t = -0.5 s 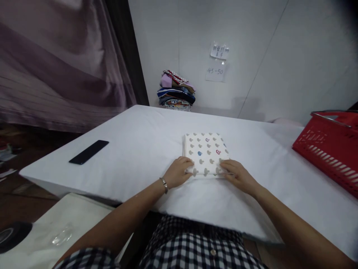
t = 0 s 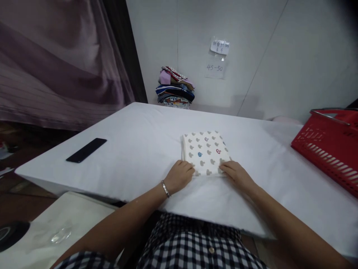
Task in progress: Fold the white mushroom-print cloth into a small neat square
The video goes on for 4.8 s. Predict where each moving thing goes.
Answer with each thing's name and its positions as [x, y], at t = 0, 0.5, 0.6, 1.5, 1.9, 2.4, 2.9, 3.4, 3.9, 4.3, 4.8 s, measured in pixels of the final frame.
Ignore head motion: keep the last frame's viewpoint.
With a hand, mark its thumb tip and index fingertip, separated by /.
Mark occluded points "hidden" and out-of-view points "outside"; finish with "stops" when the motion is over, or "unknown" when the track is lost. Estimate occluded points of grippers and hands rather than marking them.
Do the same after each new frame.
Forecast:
white mushroom-print cloth: [206, 152] [206, 153] [206, 153] [206, 153] [206, 153] [206, 153] [206, 153] [206, 153] [206, 154] [207, 154] [222, 157]
left hand: [191, 172]/[194, 173] [188, 174]/[193, 174] [190, 175]/[193, 172] [186, 135]/[187, 134] [200, 142]/[197, 135] [200, 144]/[198, 137] [200, 145]/[197, 137] [204, 155]/[203, 145] [189, 151]/[187, 145] [190, 154]/[182, 146] [203, 158]/[197, 150]
right hand: [225, 171]/[217, 168] [228, 174]/[221, 164] [228, 175]/[222, 165] [195, 168]/[193, 155] [194, 168]/[194, 155] [206, 140]/[211, 135] [209, 149]/[213, 141] [210, 158]/[213, 149] [221, 149]/[225, 144] [220, 148]/[223, 146] [236, 152]/[238, 150]

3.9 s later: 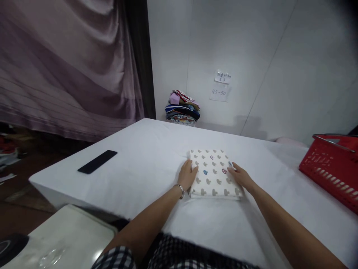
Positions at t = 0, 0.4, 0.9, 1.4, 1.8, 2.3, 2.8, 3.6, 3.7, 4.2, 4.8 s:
white mushroom-print cloth: [213, 172] [214, 172] [230, 177] stops
left hand: [197, 168]/[194, 162] [197, 171]/[188, 162] [210, 176]/[204, 168] [209, 176]/[203, 167] [205, 168]/[204, 167] [205, 153]/[203, 157] unknown
right hand: [228, 167]/[232, 163] [228, 167]/[230, 164] [243, 172]/[245, 170] [212, 178]/[211, 167] [213, 185]/[211, 177] [210, 201]/[209, 183] [209, 203]/[208, 185] [206, 202]/[207, 184] [206, 202]/[207, 184] [241, 192]/[241, 179] [252, 177]/[251, 177]

